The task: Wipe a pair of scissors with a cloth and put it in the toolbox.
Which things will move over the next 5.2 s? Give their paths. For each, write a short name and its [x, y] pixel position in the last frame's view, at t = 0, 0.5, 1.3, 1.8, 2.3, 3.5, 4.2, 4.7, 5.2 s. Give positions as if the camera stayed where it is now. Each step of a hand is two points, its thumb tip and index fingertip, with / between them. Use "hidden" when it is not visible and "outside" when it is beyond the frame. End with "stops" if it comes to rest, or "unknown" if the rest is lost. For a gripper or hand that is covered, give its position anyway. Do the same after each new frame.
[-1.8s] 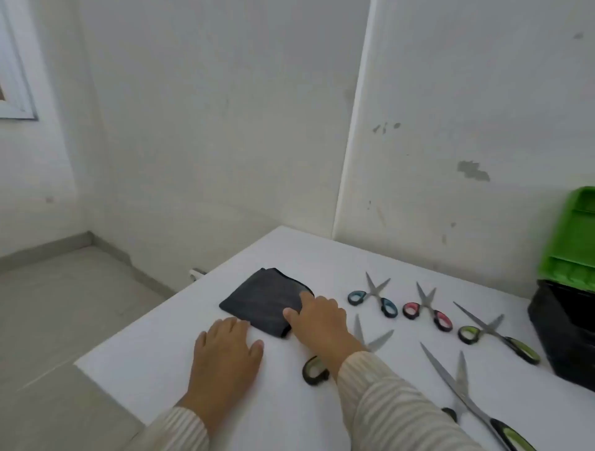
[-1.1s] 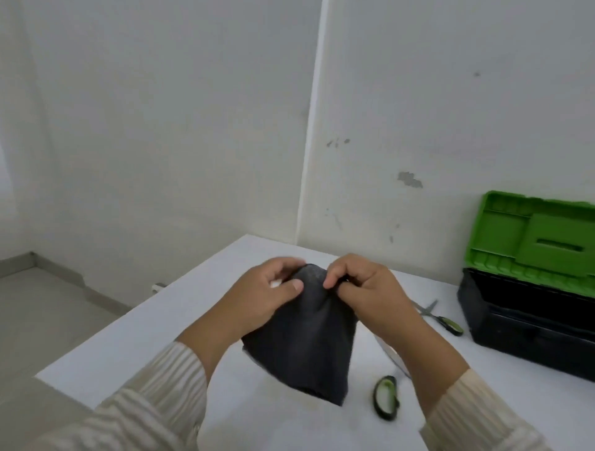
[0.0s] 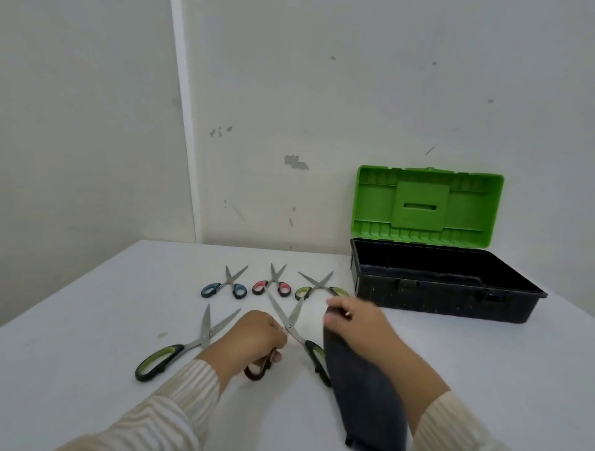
dark grey and purple cloth: [367, 391] [363, 371] [352, 377] [353, 380] [358, 385] [368, 383] [358, 389] [369, 354] [357, 381]
large black and green scissors: [291, 333] [294, 320] [313, 340] [314, 339] [314, 339] [306, 330] [304, 309] [306, 316] [315, 327]
left hand: [279, 340]/[282, 341] [287, 316]/[290, 327] [311, 329]/[305, 342] [309, 328]/[303, 340] [310, 327]/[301, 341] [304, 318]/[299, 331] [304, 310]/[315, 313] [301, 316]/[305, 316] [308, 332]/[319, 327]
right hand: [325, 316]/[323, 301] [342, 318]/[330, 299] [321, 300]/[316, 299] [318, 304]/[314, 302] [320, 314]/[315, 309] [315, 331]/[315, 334] [307, 324]/[312, 330] [369, 286]/[365, 271] [317, 309]/[309, 308]

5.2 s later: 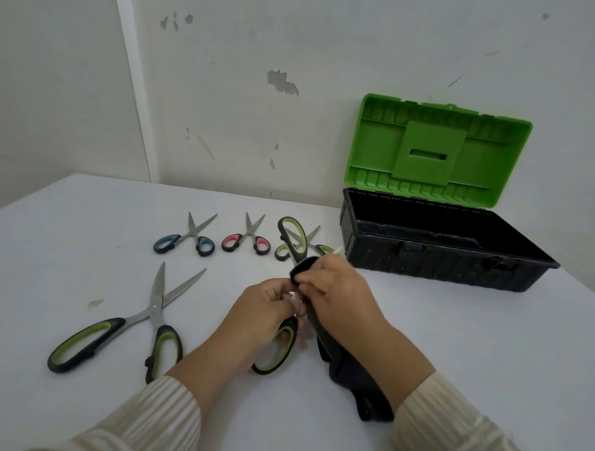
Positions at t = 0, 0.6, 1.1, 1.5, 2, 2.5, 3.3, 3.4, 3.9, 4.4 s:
dark grey and purple cloth: [351, 370] [346, 369] [353, 359] [346, 369] [364, 339] [359, 356] [355, 373] [354, 373] [356, 374] [365, 338]
large black and green scissors: [297, 294] [296, 297] [300, 292] [297, 298] [301, 280] [286, 262] [294, 296] [294, 297] [297, 296] [303, 311]
left hand: [292, 307]/[306, 302] [290, 307]/[306, 299] [292, 307]/[310, 294] [294, 310]/[317, 305] [288, 290]/[306, 270] [276, 275]/[269, 268] [292, 298]/[290, 316] [294, 297]/[290, 316] [299, 295]/[283, 322] [302, 304]/[284, 329]
right hand: [304, 279]/[294, 277] [305, 283]/[296, 284] [317, 275]/[311, 266] [304, 281]/[297, 284] [380, 252]/[369, 242] [340, 279]/[332, 290] [301, 288]/[290, 278] [303, 280]/[292, 270] [306, 279]/[297, 272] [349, 254]/[342, 247]

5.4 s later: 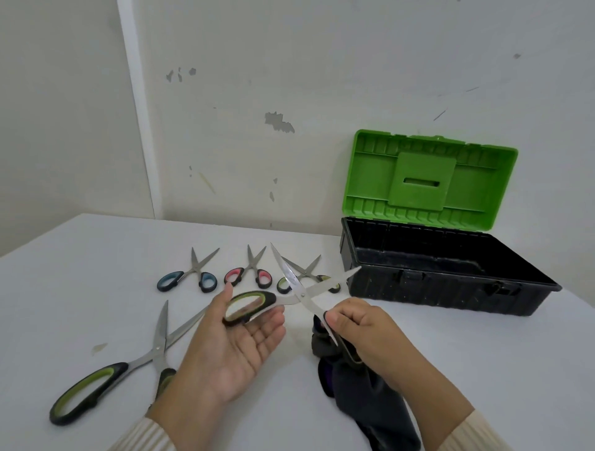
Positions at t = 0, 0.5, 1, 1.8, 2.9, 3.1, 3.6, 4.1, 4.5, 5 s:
dark grey and purple cloth: [364, 395] [362, 398] [359, 405] [370, 367] [364, 382] [362, 397] [341, 395] [349, 391] [338, 384] [361, 382]
large black and green scissors: [302, 296] [274, 308] [296, 349] [307, 333] [302, 329] [303, 330] [258, 288] [286, 290] [304, 303] [324, 348]
left hand: [240, 280]/[276, 302] [274, 313]/[278, 316] [305, 349]/[313, 336] [295, 345]/[313, 334] [294, 340]/[313, 327] [292, 343]/[313, 329] [261, 298]/[268, 293] [236, 281]/[242, 279] [304, 326]/[315, 312] [304, 340]/[325, 342]
right hand: [326, 310]/[325, 328] [309, 328]/[304, 334] [308, 333]/[295, 323] [371, 278]/[366, 267] [342, 297]/[336, 292] [314, 314]/[307, 313] [291, 321]/[285, 320] [312, 316]/[300, 318] [314, 308]/[304, 309] [341, 322]/[316, 315]

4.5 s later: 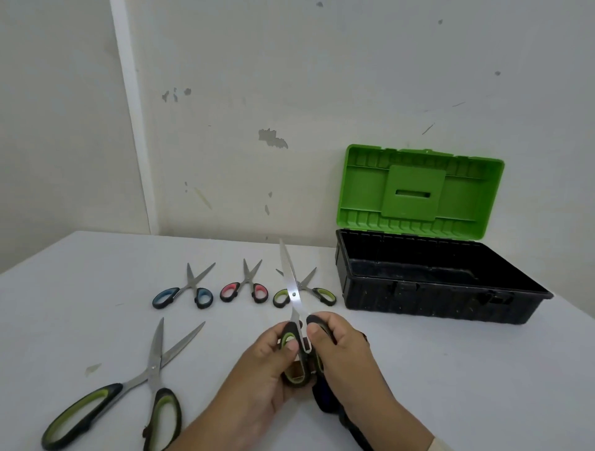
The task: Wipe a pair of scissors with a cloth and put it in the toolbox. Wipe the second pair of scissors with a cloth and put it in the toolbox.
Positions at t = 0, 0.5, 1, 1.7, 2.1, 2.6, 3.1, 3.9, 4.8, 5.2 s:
dark grey and purple cloth: [335, 400] [359, 397] [359, 397] [359, 397] [359, 397] [355, 404] [338, 393] [368, 369] [329, 377] [325, 377]
large black and green scissors: [298, 318] [320, 364] [365, 277] [368, 265] [369, 267] stops
large black and green scissors: [152, 373] [152, 373] [152, 373] [152, 373] [152, 373] [152, 373] [209, 322] [260, 335] [285, 348] [285, 348]
left hand: [299, 342]/[310, 327] [300, 356]/[321, 358] [306, 314]/[312, 309] [318, 318]/[319, 296] [313, 315]/[317, 305] [146, 377]/[136, 363] [202, 343]/[206, 337] [261, 332]/[258, 355] [285, 347]/[278, 372] [286, 347]/[280, 373]
right hand: [309, 324]/[299, 325] [336, 337]/[312, 330] [394, 279]/[379, 280] [390, 262]/[387, 267] [349, 267]/[343, 273] [342, 340]/[316, 318] [305, 342]/[290, 341] [384, 299]/[373, 289] [297, 320]/[290, 309] [295, 320]/[290, 312]

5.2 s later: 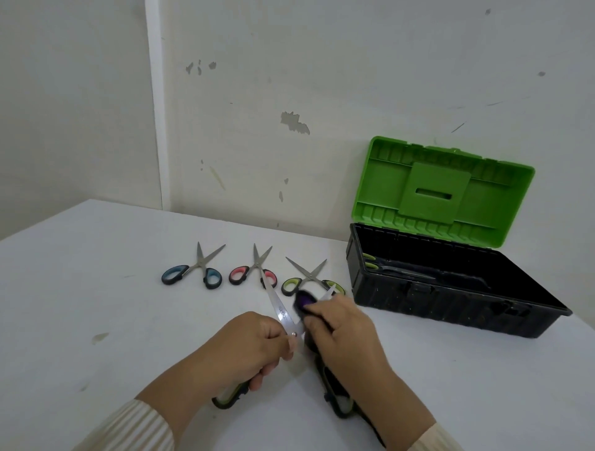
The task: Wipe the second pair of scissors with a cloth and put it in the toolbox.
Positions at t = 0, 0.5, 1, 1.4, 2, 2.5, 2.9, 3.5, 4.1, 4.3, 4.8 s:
dark grey and purple cloth: [330, 370] [346, 363] [345, 388] [329, 381] [336, 389] [331, 384] [347, 376] [362, 352] [365, 370] [362, 378] [366, 390]
large black and green scissors: [295, 337] [297, 345] [289, 315] [290, 302] [289, 333] [290, 334] [295, 334] [283, 343] [290, 314] [290, 300] [285, 310]
left hand: [296, 336]/[288, 361] [299, 343]/[290, 368] [275, 305]/[278, 324] [294, 306]/[304, 316] [295, 331]/[295, 347] [292, 331]/[287, 344] [293, 330]/[285, 349] [283, 358]/[294, 354] [276, 329]/[283, 330] [267, 318]/[283, 305] [286, 317]/[277, 317]
right hand: [307, 310]/[302, 301] [331, 303]/[325, 293] [303, 324]/[303, 341] [298, 316]/[299, 335] [301, 332]/[292, 324] [297, 323]/[293, 321] [321, 302]/[318, 297] [291, 328]/[285, 326] [371, 292]/[364, 278] [341, 288]/[327, 311] [328, 326]/[328, 339]

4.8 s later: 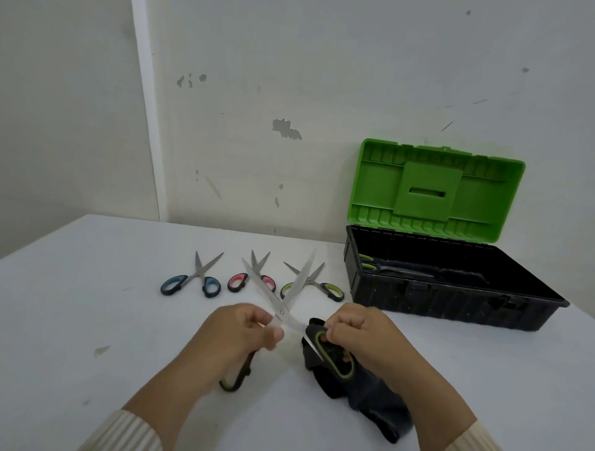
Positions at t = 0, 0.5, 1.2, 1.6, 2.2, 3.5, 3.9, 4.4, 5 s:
dark grey and purple cloth: [367, 391] [329, 377] [356, 365] [338, 370] [364, 395] [332, 377] [356, 366] [341, 373] [361, 368]
large black and green scissors: [283, 314] [295, 341] [308, 353] [301, 349] [299, 321] [295, 337] [306, 340] [301, 333] [301, 336]
left hand: [283, 322]/[276, 322] [301, 343]/[286, 364] [305, 349]/[289, 374] [300, 347]/[285, 370] [268, 312]/[280, 332] [288, 344]/[300, 348] [292, 350]/[303, 360] [284, 347]/[297, 351] [288, 346]/[299, 357]
right hand: [325, 329]/[326, 342] [299, 329]/[289, 330] [341, 293]/[333, 292] [308, 318]/[301, 318] [317, 320]/[330, 346] [301, 317]/[290, 310] [341, 293]/[339, 285] [311, 314]/[303, 304] [355, 295]/[351, 290]

